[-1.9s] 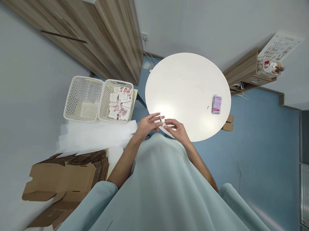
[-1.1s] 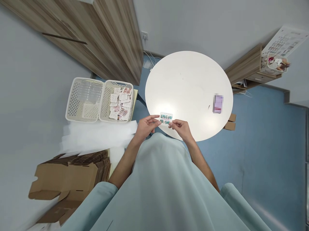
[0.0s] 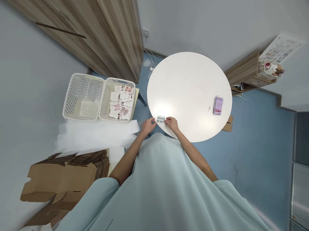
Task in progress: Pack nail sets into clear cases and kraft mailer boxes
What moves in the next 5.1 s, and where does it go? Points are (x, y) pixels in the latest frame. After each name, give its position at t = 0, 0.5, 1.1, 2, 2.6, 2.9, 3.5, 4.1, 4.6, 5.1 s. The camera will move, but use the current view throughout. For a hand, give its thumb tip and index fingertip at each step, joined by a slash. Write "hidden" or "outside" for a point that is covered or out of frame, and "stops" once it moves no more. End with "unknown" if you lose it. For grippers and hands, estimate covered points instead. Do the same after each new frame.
clear hinged plastic case: hidden hidden hidden (93, 101) (147, 116) (167, 118) (172, 120) (166, 126) (164, 129) (167, 125)
left hand: (157, 123)/(156, 119) (136, 121)/(137, 117) (82, 103)/(82, 97) (90, 103)/(89, 103) (146, 117)/(143, 115) (166, 120)/(160, 118) (173, 120)/(166, 113) (169, 131)/(162, 115) (164, 134)/(161, 118) (163, 131)/(159, 116)
right hand: (165, 120)/(165, 119) (150, 118)/(151, 116) (123, 116)/(127, 113) (121, 115)/(125, 112) (153, 119)/(155, 119) (170, 122)/(171, 116) (176, 125)/(177, 122) (169, 136)/(171, 129) (169, 137)/(170, 131) (178, 121)/(172, 123)

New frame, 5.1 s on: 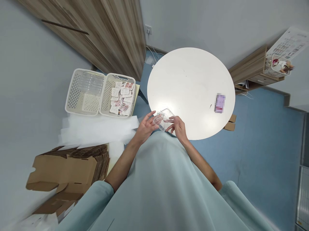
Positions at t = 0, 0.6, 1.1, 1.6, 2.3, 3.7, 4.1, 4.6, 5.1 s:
white card of teal press-on nails: (161, 116) (161, 116) (161, 116) (161, 115) (171, 110) (165, 124) (165, 128) (165, 122) (165, 119)
clear hinged plastic case: (164, 121) (170, 117) (150, 119) (141, 122) (155, 117) (165, 117) stops
left hand: (159, 126)/(157, 111) (165, 125)/(160, 109) (149, 122)/(145, 113) (139, 125)/(135, 117) (153, 120)/(150, 111) (162, 120)/(159, 111) (163, 122)/(161, 114) (159, 115)/(161, 113) (161, 115)/(162, 110)
right hand: (175, 116)/(170, 119) (174, 114)/(174, 117) (163, 114)/(165, 111) (162, 120)/(164, 114) (175, 113)/(177, 111) (170, 119)/(171, 118) (174, 108)/(172, 110) (175, 114)/(171, 111) (170, 127)/(169, 120)

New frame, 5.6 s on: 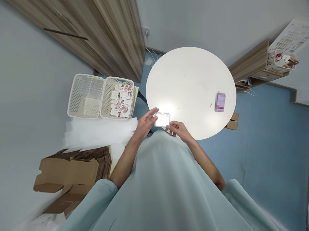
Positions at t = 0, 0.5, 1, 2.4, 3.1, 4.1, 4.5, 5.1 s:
white card of teal press-on nails: (162, 119) (163, 118) (161, 114) stops
clear hinged plastic case: (162, 119) (163, 118) (161, 114) stops
white foam wrapping sheet: hidden hidden hidden (105, 131) (95, 138) (161, 116) (180, 106) (181, 109)
left hand: (158, 116)/(158, 109) (159, 121)/(157, 117) (158, 116)/(155, 117) (110, 133)/(104, 130) (102, 139)/(106, 138) (161, 119)/(157, 117) (177, 113)/(173, 114) (182, 113)/(180, 113)
right hand: (167, 125)/(167, 128) (165, 124)/(167, 127) (162, 119)/(163, 122) (127, 128)/(130, 129) (100, 134)/(104, 129) (170, 117)/(173, 119) (187, 116)/(188, 118) (183, 115)/(182, 114)

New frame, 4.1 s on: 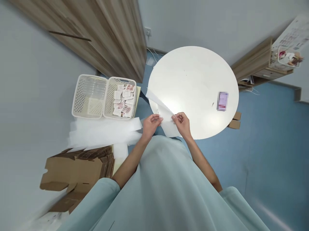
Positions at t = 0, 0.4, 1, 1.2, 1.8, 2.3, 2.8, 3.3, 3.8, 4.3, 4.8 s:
white card of teal press-on nails: (161, 113) (161, 113) (161, 113) (161, 113) (161, 113) hidden hidden hidden (163, 114) (179, 119) (179, 120)
clear hinged plastic case: (161, 113) (161, 113) (161, 113) (161, 113) (161, 113) hidden hidden hidden (163, 114) (179, 119) (179, 120)
white foam wrapping sheet: (163, 116) (182, 106) (183, 108) (182, 108) (180, 109) (181, 108) (182, 108) (183, 108) (182, 109) (186, 110) (185, 110)
left hand: (163, 118)/(160, 116) (180, 113)/(176, 113) (185, 112)/(183, 112) (183, 113)/(181, 113) (178, 116)/(177, 114) (170, 113)/(169, 106) (171, 107)/(170, 105) (169, 105)/(168, 103) (162, 119)/(164, 110) (176, 123)/(182, 116) (174, 124)/(180, 117)
right hand: (172, 116)/(176, 118) (190, 115)/(191, 117) (185, 114)/(185, 113) (184, 114)/(185, 114) (180, 116)/(183, 116) (184, 114)/(188, 114) (189, 111)/(192, 108) (192, 107)/(196, 111) (194, 107)/(197, 108) (193, 121)/(197, 119) (194, 126)/(193, 127)

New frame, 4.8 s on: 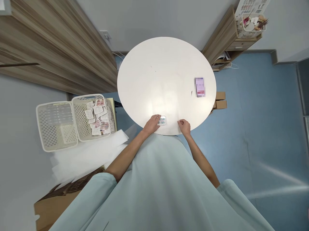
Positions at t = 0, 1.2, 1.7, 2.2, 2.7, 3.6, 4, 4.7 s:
white foam wrapping sheet: (166, 108) (159, 109) (158, 109) (160, 111) (160, 111) (158, 108) (158, 106) (159, 109)
left hand: (158, 125)/(162, 116) (154, 120)/(155, 122) (154, 120)/(153, 117) (163, 133)/(163, 121) (158, 131)/(162, 122) (156, 118)/(153, 112) (156, 115)/(150, 108) (161, 121)/(158, 113)
right hand: (179, 121)/(178, 122) (162, 123)/(163, 123) (163, 121)/(164, 122) (163, 121)/(165, 124) (168, 126)/(163, 120) (163, 116)/(164, 115) (163, 114)/(165, 114) (163, 123)/(161, 116)

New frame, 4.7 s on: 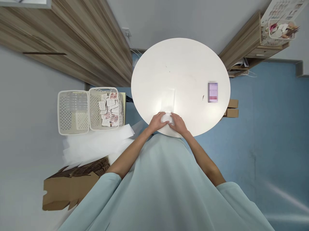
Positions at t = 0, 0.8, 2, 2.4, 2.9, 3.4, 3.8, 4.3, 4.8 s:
white foam wrapping sheet: (168, 109) (167, 105) (167, 112) (167, 110) (166, 110) (156, 114) (152, 117) (151, 119) (149, 121)
left hand: (169, 121)/(167, 113) (165, 111)/(161, 114) (164, 119)/(165, 115) (165, 113)/(162, 116) (163, 112)/(158, 110) (152, 118)/(151, 114) (148, 121)/(147, 117) (141, 126)/(139, 123) (97, 189)/(95, 184)
right hand: (170, 123)/(169, 116) (171, 111)/(172, 114) (171, 119)/(169, 115) (172, 112)/(172, 114) (172, 111)/(169, 107) (159, 121)/(158, 116) (155, 125)/(153, 119) (151, 132)/(150, 123) (117, 177)/(116, 165)

